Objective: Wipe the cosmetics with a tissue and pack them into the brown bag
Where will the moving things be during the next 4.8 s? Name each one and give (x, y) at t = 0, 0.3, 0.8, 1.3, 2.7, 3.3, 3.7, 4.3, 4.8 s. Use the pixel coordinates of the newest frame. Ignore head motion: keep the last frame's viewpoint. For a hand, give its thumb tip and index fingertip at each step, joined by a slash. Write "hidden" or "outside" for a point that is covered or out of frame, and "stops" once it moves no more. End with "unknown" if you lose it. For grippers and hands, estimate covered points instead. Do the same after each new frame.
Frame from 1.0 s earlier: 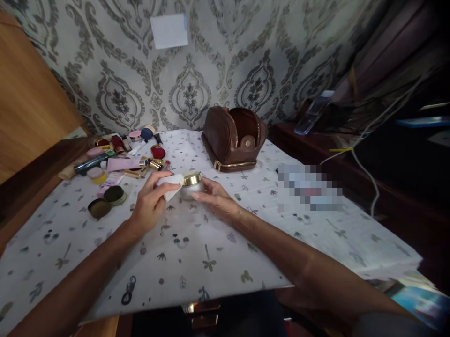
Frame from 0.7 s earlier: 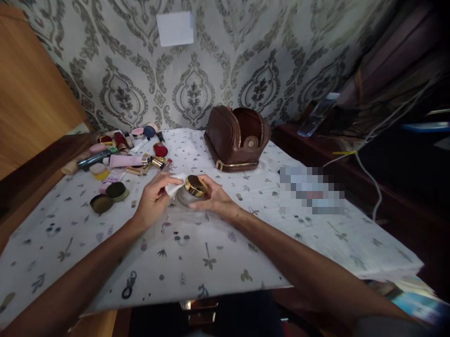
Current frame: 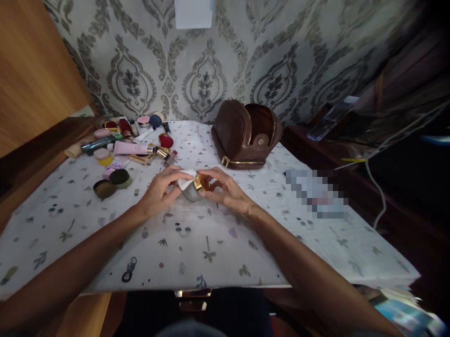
frosted glass jar with gold lid: (194, 188) (192, 188) (192, 188) (193, 186) (195, 182) (198, 181) (204, 178) stops
white tissue: (186, 180) (183, 179) (181, 179) (186, 179) (186, 180) (189, 178) (196, 173) stops
left hand: (182, 185)/(194, 179) (187, 182)/(189, 182) (182, 181)/(185, 175) (185, 181)/(189, 175) (185, 181)/(189, 176) (188, 180)/(193, 176) (197, 175)/(202, 172) (194, 177)/(199, 174) (193, 178)/(197, 173)
right hand: (198, 193)/(194, 174) (196, 196)/(193, 175) (197, 195)/(194, 174) (196, 189)/(198, 177) (202, 193)/(196, 171) (205, 191)/(198, 171) (206, 190)/(206, 163) (206, 183)/(207, 175) (207, 187)/(205, 171)

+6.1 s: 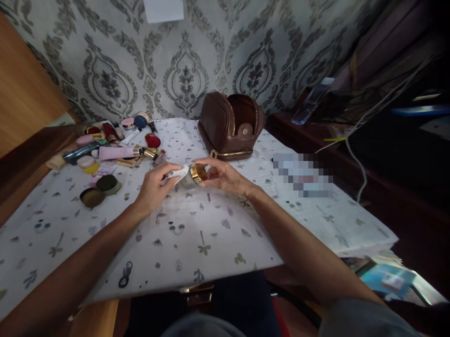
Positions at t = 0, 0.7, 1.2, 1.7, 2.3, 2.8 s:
white tissue: (180, 173) (181, 173) (183, 175) (188, 179) (195, 186) (197, 185)
left hand: (180, 175)/(184, 170) (181, 176)/(185, 171) (181, 178)/(187, 174) (183, 183)/(195, 182) (190, 191)/(204, 186) (187, 189)/(203, 183)
right hand: (198, 186)/(191, 163) (197, 184)/(193, 165) (198, 180)/(194, 161) (194, 170)/(196, 167) (201, 159)/(202, 172) (202, 163)/(203, 175)

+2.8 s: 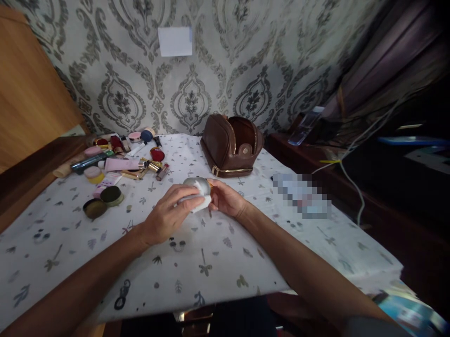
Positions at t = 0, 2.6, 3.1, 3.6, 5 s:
frosted glass jar with gold lid: (198, 187) hidden hidden (240, 135) hidden
white tissue: (201, 201) hidden hidden (190, 199) (177, 196)
right hand: (205, 180)/(205, 191) (221, 135)/(223, 135) unknown

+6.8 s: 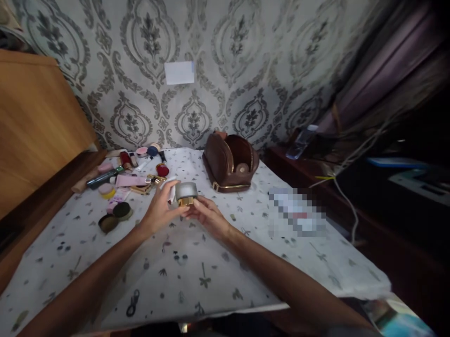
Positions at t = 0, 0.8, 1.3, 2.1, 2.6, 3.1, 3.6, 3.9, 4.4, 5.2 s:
frosted glass jar with gold lid: (186, 194) (197, 209) (200, 209) (195, 221) (196, 221) (198, 221) (199, 222) (198, 222) stops
white tissue: (171, 190) (181, 208) (180, 210) (178, 210) (181, 209) (179, 210) (179, 211) (181, 211) stops
left hand: (188, 206)/(180, 184) (185, 208)/(188, 199) (186, 212)/(182, 196) (181, 211)/(185, 204) (184, 212)/(187, 205) (185, 213)/(187, 205) (185, 212)/(187, 205) (184, 213)/(188, 206) (183, 213)/(189, 207) (185, 213)/(192, 208)
right hand: (192, 201)/(186, 203) (193, 219)/(195, 199) (196, 214)/(203, 195) (191, 230)/(190, 204) (190, 232)/(189, 214) (192, 231)/(190, 203) (192, 231)/(190, 205) (193, 232)/(195, 207) (191, 235)/(189, 208) (196, 231)/(191, 209)

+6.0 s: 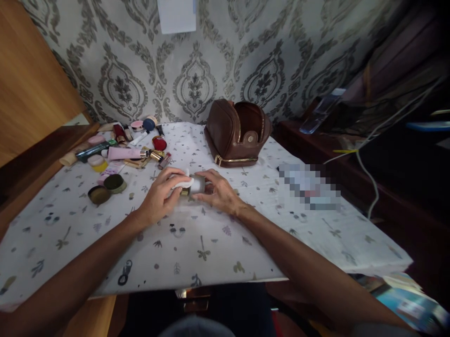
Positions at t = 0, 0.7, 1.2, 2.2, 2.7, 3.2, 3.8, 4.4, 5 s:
frosted glass jar with gold lid: (193, 186) (199, 179) (200, 178) (194, 184) (192, 187) (189, 189) (191, 185) (193, 190) (188, 188)
white tissue: (184, 183) (184, 182) (182, 182) (175, 180) (178, 178) (181, 178) (180, 182) (188, 190) (175, 180)
left hand: (181, 185)/(192, 181) (178, 188)/(193, 188) (177, 185)/(190, 191) (172, 183)/(182, 184) (175, 183)/(183, 173) (178, 180)/(186, 174) (175, 185)/(186, 179) (187, 188)/(197, 181) (178, 177)/(182, 172)
right hand: (191, 197)/(192, 175) (195, 189)/(196, 174) (198, 187)/(198, 174) (197, 201)/(192, 177) (195, 203)/(188, 177) (193, 204)/(186, 176) (193, 200)/(190, 175) (190, 204)/(187, 177) (190, 203)/(187, 180)

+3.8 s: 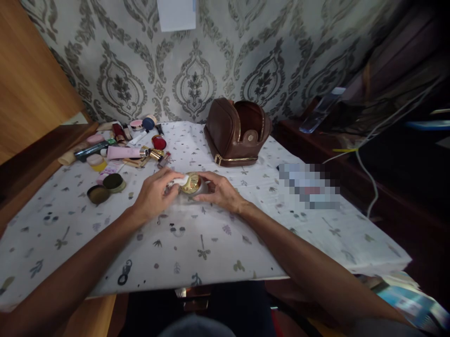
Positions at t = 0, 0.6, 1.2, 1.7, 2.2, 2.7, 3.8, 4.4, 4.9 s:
frosted glass jar with gold lid: (191, 184) (193, 190) (187, 188) (193, 189) (188, 188) (191, 184) (186, 188) (188, 194) (188, 187)
white tissue: (180, 182) (188, 189) (175, 180) (176, 180) (177, 182) (186, 183) (178, 184) (173, 192) (173, 197)
left hand: (175, 184)/(185, 178) (187, 187)/(197, 180) (177, 176)/(182, 171) (179, 178)/(182, 171) (179, 180)/(185, 172) (182, 184)/(192, 178) (182, 178)/(188, 174) (179, 180)/(185, 179) (184, 185)/(187, 184)
right hand: (192, 200)/(190, 174) (190, 203)/(186, 176) (190, 203)/(187, 180) (189, 204)/(189, 179) (193, 200)/(188, 175) (193, 189)/(197, 176) (193, 196)/(193, 178) (199, 206)/(190, 181) (196, 197)/(192, 175)

